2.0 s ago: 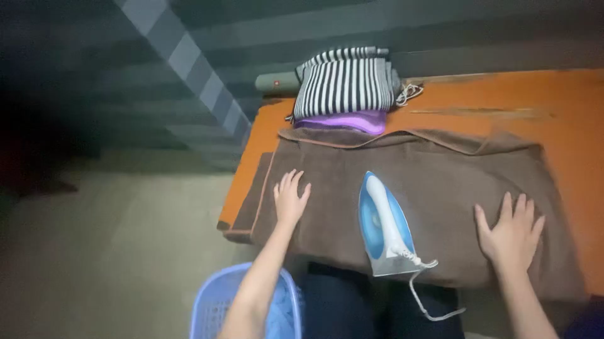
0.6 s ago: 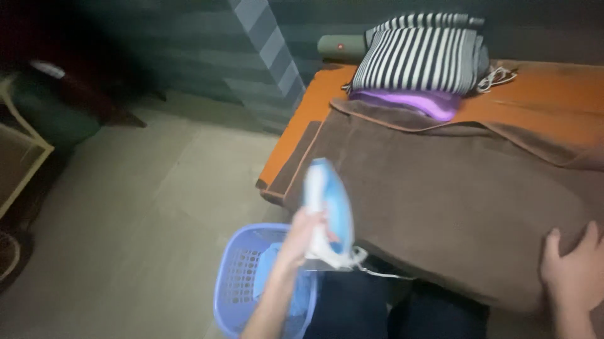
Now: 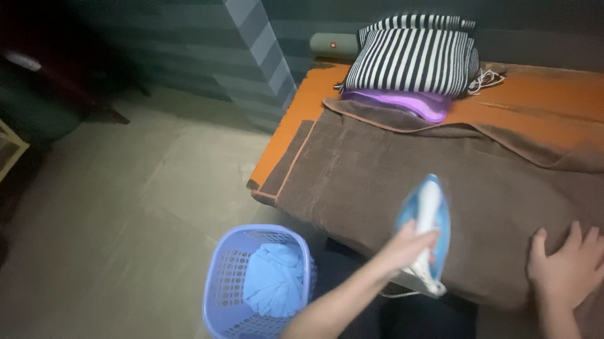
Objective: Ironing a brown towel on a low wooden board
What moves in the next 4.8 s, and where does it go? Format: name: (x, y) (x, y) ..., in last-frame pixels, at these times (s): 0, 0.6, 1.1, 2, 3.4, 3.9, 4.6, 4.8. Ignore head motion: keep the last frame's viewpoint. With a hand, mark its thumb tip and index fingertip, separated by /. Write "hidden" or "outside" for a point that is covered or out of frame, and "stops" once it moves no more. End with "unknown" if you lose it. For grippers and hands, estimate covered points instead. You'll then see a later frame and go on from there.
blue and white clothes iron: (425, 233) (332, 186) (395, 222) (322, 212) (335, 160) (339, 158) (325, 190) (317, 219)
left hand: (436, 234)/(430, 228) (329, 172)/(331, 177) (402, 235)/(402, 223) (320, 205)/(322, 203) (339, 147)/(339, 153) (347, 144)/(347, 150) (325, 183)/(325, 186) (317, 214)/(315, 216)

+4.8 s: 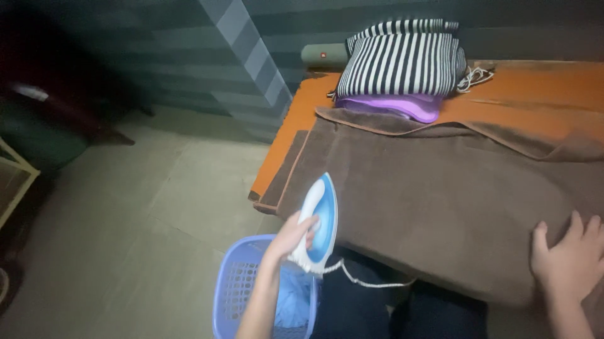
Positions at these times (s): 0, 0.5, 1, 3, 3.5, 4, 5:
blue and white clothes iron: (316, 224) (274, 243) (293, 198) (314, 158) (315, 158) (315, 158) (324, 139)
left hand: (314, 219)/(313, 222) (271, 236)/(276, 237) (293, 191)/(290, 194) (313, 148)/(312, 155) (313, 151)/(311, 155) (309, 159)/(308, 156) (317, 102)/(328, 102)

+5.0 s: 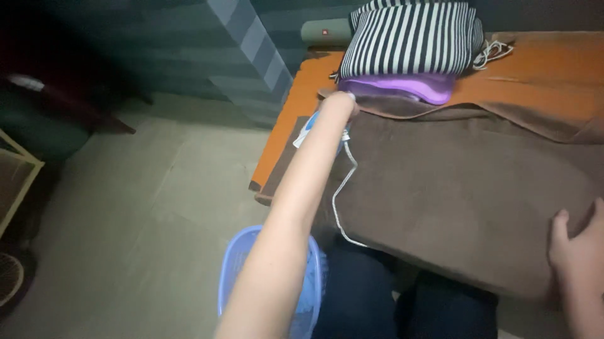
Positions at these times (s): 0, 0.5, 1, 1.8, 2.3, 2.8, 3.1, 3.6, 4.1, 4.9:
blue and white clothes iron: (323, 127) (332, 138) (324, 139) (374, 148) (387, 153) (386, 149) (386, 154) (353, 206) (378, 138) (328, 194)
left hand: (315, 88)/(327, 87) (333, 126)/(326, 124) (320, 141)/(315, 143) (357, 161)/(358, 140) (371, 159)/(374, 145) (374, 145)/(369, 133) (375, 149)/(372, 140) (345, 205)/(343, 196) (369, 130)/(368, 121) (320, 190)/(312, 184)
right hand: (568, 218)/outside (565, 219)/outside (568, 220)/outside (565, 221)/outside (559, 222)/outside (556, 224)/(599, 217) (552, 224)/(596, 216) (550, 224)/(590, 210) (561, 217)/outside (566, 219)/outside

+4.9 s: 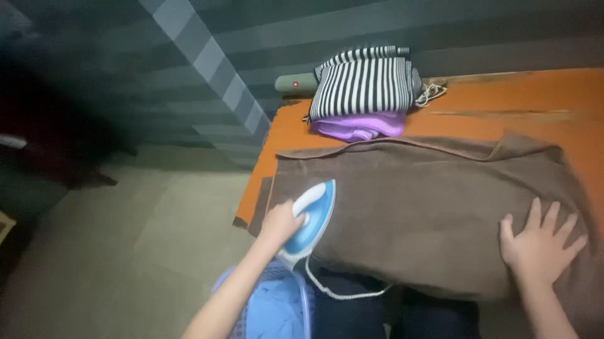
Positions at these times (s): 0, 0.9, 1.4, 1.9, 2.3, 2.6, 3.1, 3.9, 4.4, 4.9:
blue and white clothes iron: (308, 221) (328, 203) (379, 212) (377, 190) (366, 201) (335, 236) (337, 217) (342, 210) (295, 235) (308, 219)
left hand: (300, 218)/(293, 213) (327, 198)/(320, 195) (380, 197)/(381, 194) (381, 172)/(383, 175) (363, 186)/(370, 190) (327, 216)/(337, 218) (330, 194)/(340, 200) (336, 185)/(345, 196) (281, 209)/(295, 215) (299, 191)/(313, 202)
right hand: (509, 222)/(542, 204) (515, 225)/(546, 210) (519, 221)/(551, 205) (517, 238)/(552, 226) (508, 240)/(543, 228) (516, 237)/(549, 226) (518, 244)/(554, 233) (516, 244)/(557, 234) (521, 240)/(561, 232) (525, 240)/(565, 233)

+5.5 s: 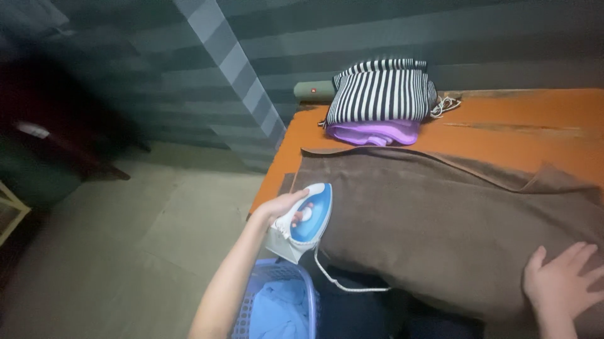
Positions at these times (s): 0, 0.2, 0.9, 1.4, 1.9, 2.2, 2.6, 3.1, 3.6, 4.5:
blue and white clothes iron: (304, 220) (308, 216) (321, 210) (418, 245) (426, 247) (386, 233) (316, 229) (268, 227) (439, 257) (354, 215)
left hand: (305, 191)/(312, 206) (311, 187)/(318, 204) (320, 183)/(324, 198) (432, 245)/(429, 240) (439, 236)/(439, 237) (390, 219)/(389, 219) (312, 213)/(315, 214) (267, 214)/(268, 212) (463, 267)/(456, 261) (354, 201)/(354, 204)

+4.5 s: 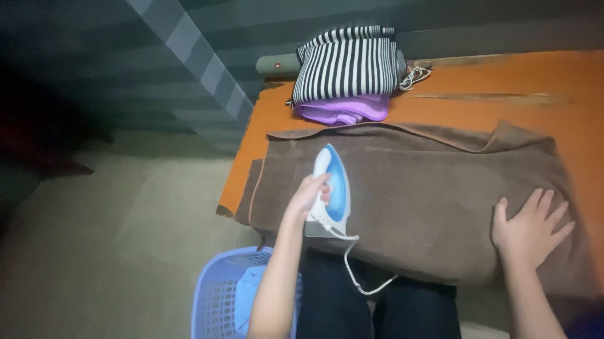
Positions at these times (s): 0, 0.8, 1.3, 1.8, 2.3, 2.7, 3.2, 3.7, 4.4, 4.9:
blue and white clothes iron: (329, 191) (336, 194) (347, 194) (356, 183) (360, 179) (364, 179) (365, 175) (368, 178) (372, 176) (379, 176)
left hand: (328, 177)/(329, 180) (326, 192)/(332, 176) (337, 189)/(343, 178) (350, 178)/(352, 171) (355, 173)/(353, 166) (357, 171)/(355, 162) (362, 164)/(359, 162) (358, 172)/(360, 163) (371, 164)/(368, 162) (376, 161)/(369, 157)

